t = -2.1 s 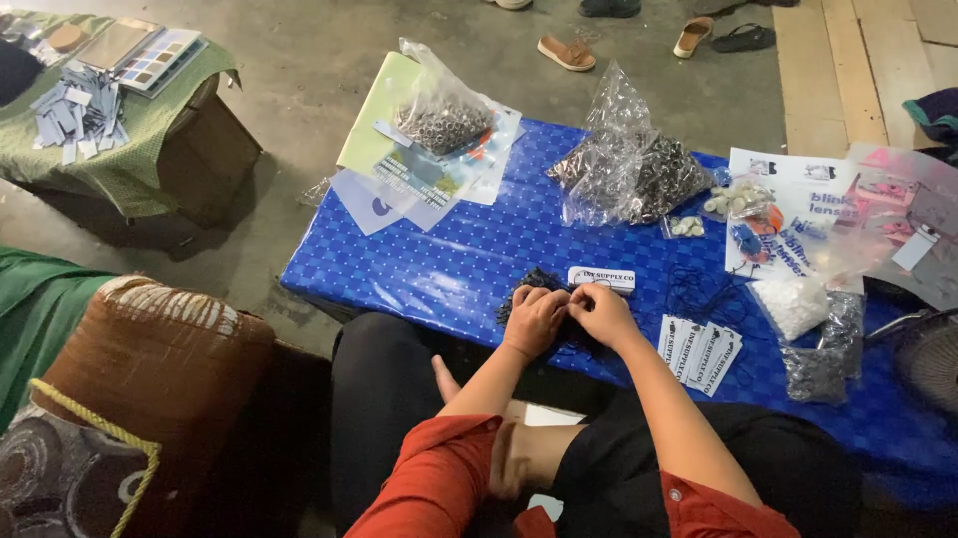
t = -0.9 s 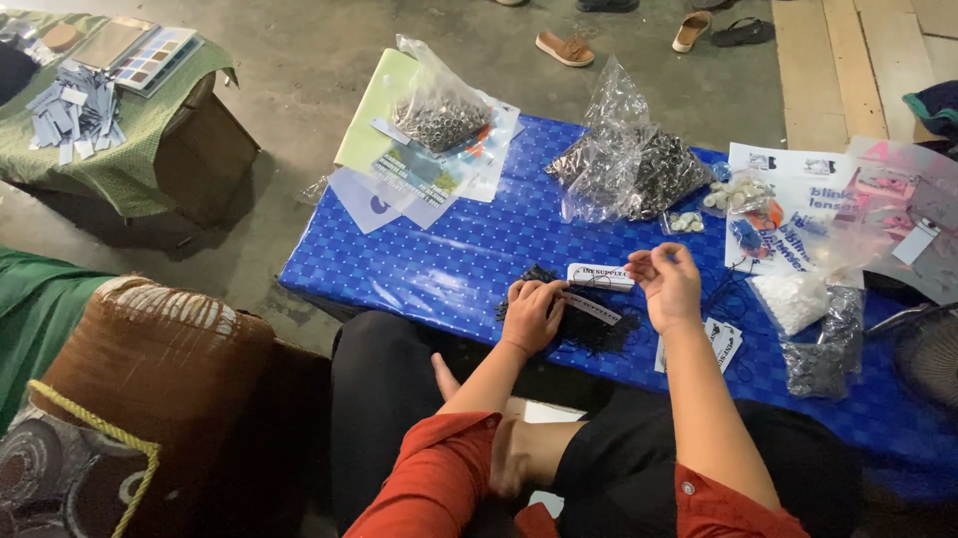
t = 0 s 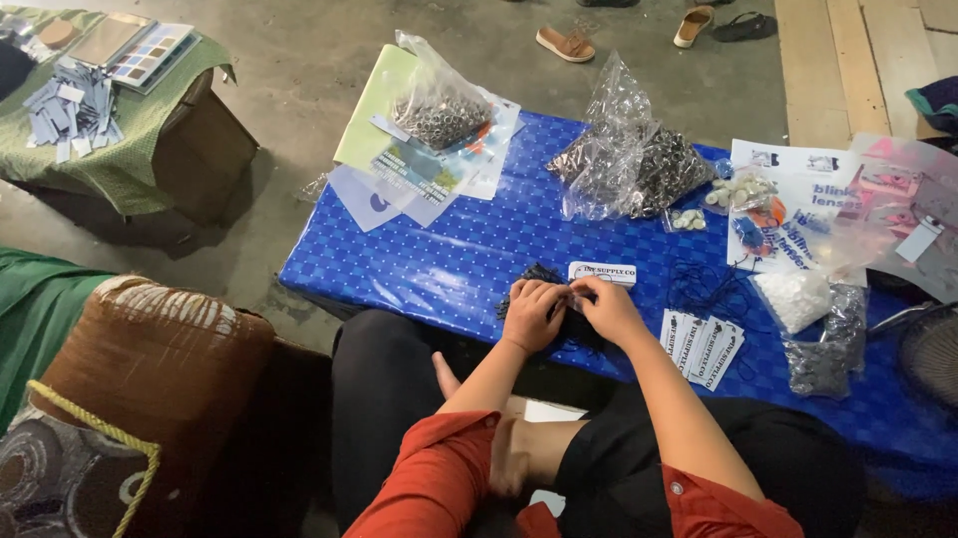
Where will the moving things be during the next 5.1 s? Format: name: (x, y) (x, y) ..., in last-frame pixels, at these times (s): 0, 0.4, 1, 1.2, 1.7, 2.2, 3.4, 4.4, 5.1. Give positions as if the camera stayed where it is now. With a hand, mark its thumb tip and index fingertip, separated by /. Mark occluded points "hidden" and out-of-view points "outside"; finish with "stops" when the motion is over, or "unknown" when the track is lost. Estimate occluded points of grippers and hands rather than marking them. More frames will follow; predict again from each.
white printed hang tag: (576, 300) (577, 298) (577, 298) (580, 297) (768, 235) (720, 339) (711, 348) (726, 349) (726, 349)
thin black tag string: hidden hidden hidden hidden hidden (733, 310) hidden (747, 315) (763, 305)
left hand: (562, 303)/(569, 292) (565, 305)/(570, 292) (567, 303)/(570, 290) (568, 303)/(571, 290) (567, 300)/(576, 287) (570, 298)/(579, 288) (548, 276)/(561, 269) (552, 289)/(558, 277) (552, 289)/(559, 279)
right hand: (577, 300)/(569, 288) (567, 301)/(569, 297) (573, 298)/(574, 301) (574, 298)/(577, 300) (789, 222)/(788, 219) (737, 319)/(734, 321) (719, 343)/(719, 343) (765, 306)/(762, 307) (798, 283)/(796, 280)

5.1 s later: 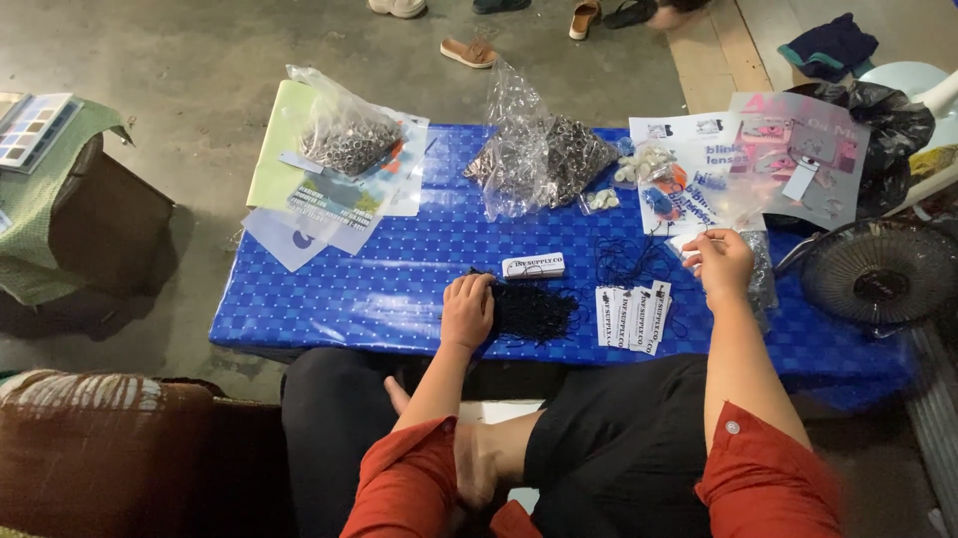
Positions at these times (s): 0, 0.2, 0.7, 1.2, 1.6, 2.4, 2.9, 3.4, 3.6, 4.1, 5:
left hand: (488, 291)/(492, 280) (489, 291)/(492, 280) (488, 291)/(491, 280) (488, 292)/(491, 281) (485, 289)/(489, 277) (494, 281)/(490, 280) (497, 296)/(494, 291) (501, 298)/(498, 293) (513, 302)/(508, 295) (505, 299)/(502, 290) (464, 281)/(465, 278)
right hand: (700, 240)/(698, 238) (683, 254)/(687, 245) (652, 306)/(650, 283) (655, 296)/(651, 283) (653, 297)/(651, 276) (652, 271)/(648, 262) (652, 271)/(648, 264) (536, 285)/(526, 273) (518, 308)/(502, 291) (522, 300)/(518, 296) (552, 305)/(549, 311)

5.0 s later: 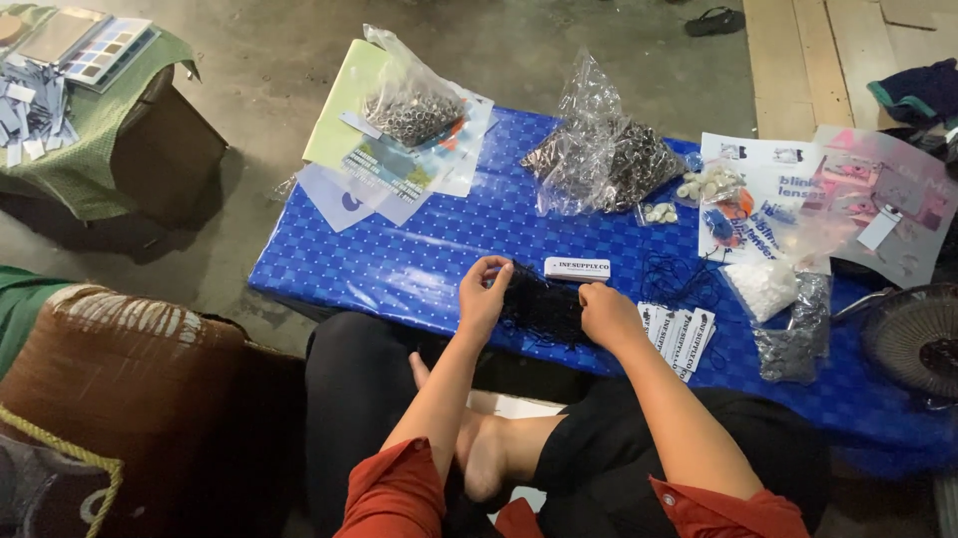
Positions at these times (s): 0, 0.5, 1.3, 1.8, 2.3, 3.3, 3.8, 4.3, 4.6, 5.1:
thin black tag string: hidden hidden hidden (547, 287) (558, 276) (571, 289) (573, 288) (588, 281) (596, 275) (596, 275)
left hand: (509, 267)/(509, 265) (505, 264)/(505, 262) (498, 260)/(499, 259) (546, 290)/(546, 285) (521, 283)/(521, 279) (525, 284)/(524, 280) (567, 294)/(562, 290) (564, 266)/(566, 252) (556, 278)/(554, 258) (554, 272)/(556, 253)
right hand: (592, 307)/(587, 314) (575, 308)/(568, 304) (556, 299)/(559, 298) (545, 309)/(541, 272) (593, 272)/(591, 268) (611, 304)/(614, 300) (578, 291)/(578, 286) (593, 274)/(592, 274) stops

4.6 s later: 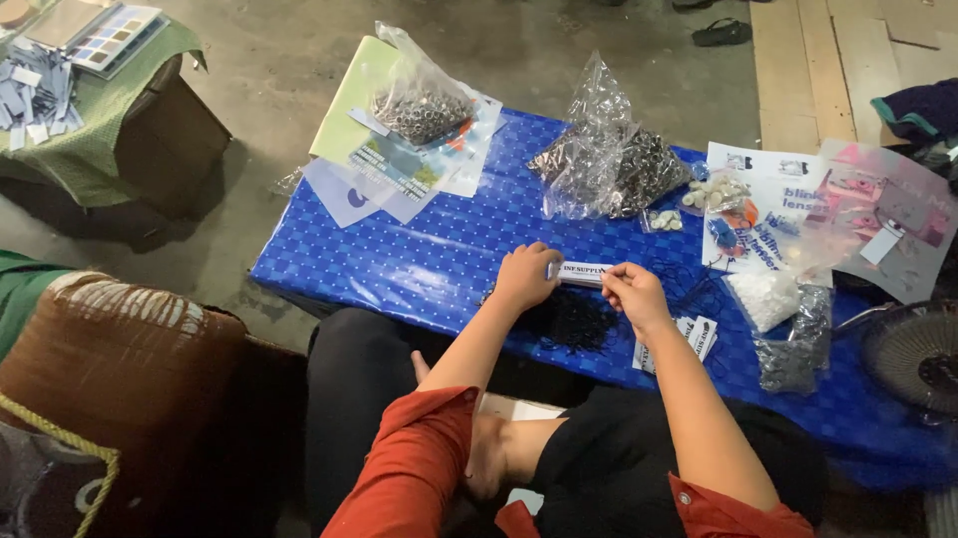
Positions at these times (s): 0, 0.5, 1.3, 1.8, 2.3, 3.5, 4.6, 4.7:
white printed hang tag: (582, 271) (582, 268) (578, 268) (584, 275) (585, 280) (568, 301) (610, 302) (610, 305)
thin black tag string: (600, 279) (600, 279) (596, 277) (588, 279) (583, 281) (553, 297) (537, 274) (537, 273)
left hand: (560, 281)/(559, 260) (559, 274)/(561, 256) (546, 264)/(547, 260) (571, 275)/(574, 267) (577, 288)/(583, 275) (550, 291)/(552, 297) (475, 252)/(481, 258) (474, 251)/(480, 257)
right hand: (602, 275)/(602, 278) (604, 276)/(602, 278) (596, 280)/(595, 279) (590, 282)/(588, 283) (588, 287)/(591, 286) (560, 302)/(563, 304) (596, 287)/(596, 293) (593, 292)/(596, 296)

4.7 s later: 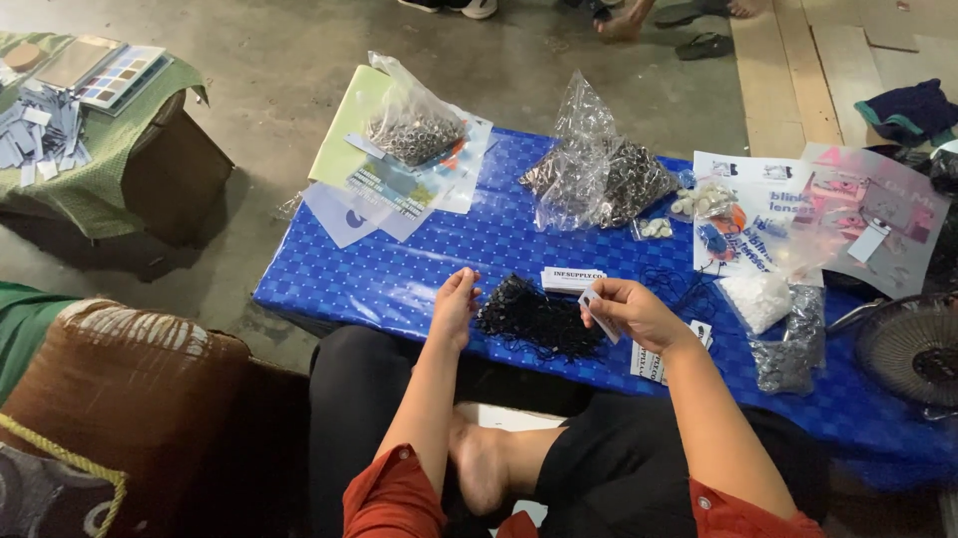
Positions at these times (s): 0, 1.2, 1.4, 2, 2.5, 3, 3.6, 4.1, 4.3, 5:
white printed hang tag: (600, 315) (683, 348) (679, 348) (670, 347) (668, 342) (670, 343) (683, 353) (686, 356) stops
thin black tag string: (530, 287) (685, 312) (681, 310) (684, 311) (685, 307) (684, 308) (684, 306) (682, 308) (683, 308) hidden
left hand: (468, 268)/(475, 273) (497, 294)/(500, 284) (498, 295)/(502, 286) (498, 296)/(502, 287) (583, 335)/(591, 324) (653, 350)/(659, 341) (660, 360)/(667, 356) (656, 371)/(668, 362) stops
right hand: (583, 303)/(587, 307) (685, 331)/(692, 326) (681, 331)/(687, 326) (685, 334)/(687, 320) (681, 329)/(682, 314) (678, 322)/(680, 313) (690, 314)/(687, 316) (686, 318)/(684, 319) (682, 317)/(681, 318) (665, 317)/(671, 321)

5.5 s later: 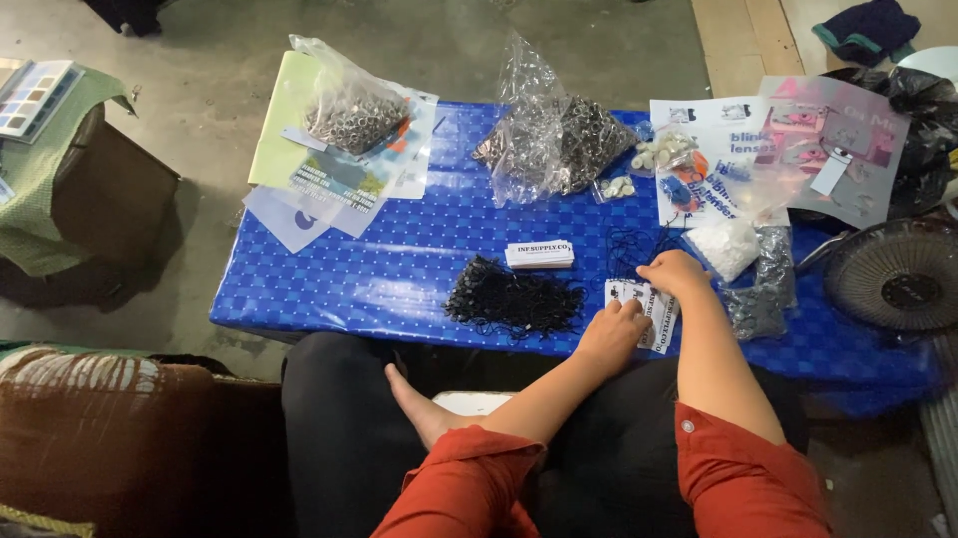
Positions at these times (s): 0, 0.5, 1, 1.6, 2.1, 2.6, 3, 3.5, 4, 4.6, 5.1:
left hand: (632, 332)/(645, 324) (635, 337)/(644, 325) (641, 344)/(646, 321) (645, 340)/(654, 326) (644, 338)/(654, 330) (644, 335)/(653, 326) (645, 334)/(654, 328) (557, 296)/(561, 290) (524, 337)/(525, 328) (507, 292)/(503, 288) (474, 277)/(469, 276)
right hand: (637, 271)/(644, 281) (646, 266)/(648, 270) (679, 288)/(669, 281) (658, 275)/(677, 280) (663, 272)/(674, 274) (672, 279)/(678, 278) (675, 276)/(674, 274) (685, 251)/(677, 249) (570, 266)/(565, 267) (526, 303)/(517, 294) (555, 289)/(548, 286)

